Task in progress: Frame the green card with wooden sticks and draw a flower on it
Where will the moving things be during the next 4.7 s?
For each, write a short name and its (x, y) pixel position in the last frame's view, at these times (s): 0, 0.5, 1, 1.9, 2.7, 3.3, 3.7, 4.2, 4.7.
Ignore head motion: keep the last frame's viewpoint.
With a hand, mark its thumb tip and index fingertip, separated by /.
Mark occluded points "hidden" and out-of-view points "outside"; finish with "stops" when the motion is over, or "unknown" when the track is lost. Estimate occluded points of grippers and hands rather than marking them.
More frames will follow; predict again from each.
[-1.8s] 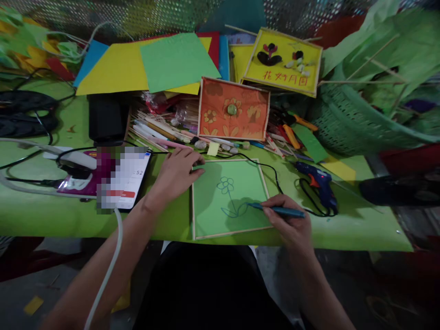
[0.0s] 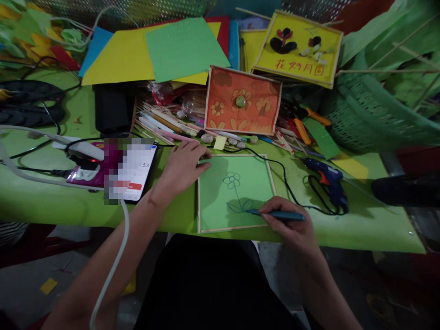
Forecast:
teal marker pen: (275, 214) (278, 215) (273, 214) (265, 214) (255, 208) (285, 195) (280, 193) (275, 198) (271, 200)
right hand: (264, 214)/(264, 215) (266, 215)/(269, 213) (261, 215)/(263, 214) (253, 215)/(254, 214) (243, 210)/(243, 207) (279, 196)/(276, 191) (276, 190)/(269, 185) (264, 198)/(262, 195) (258, 200)/(261, 200)

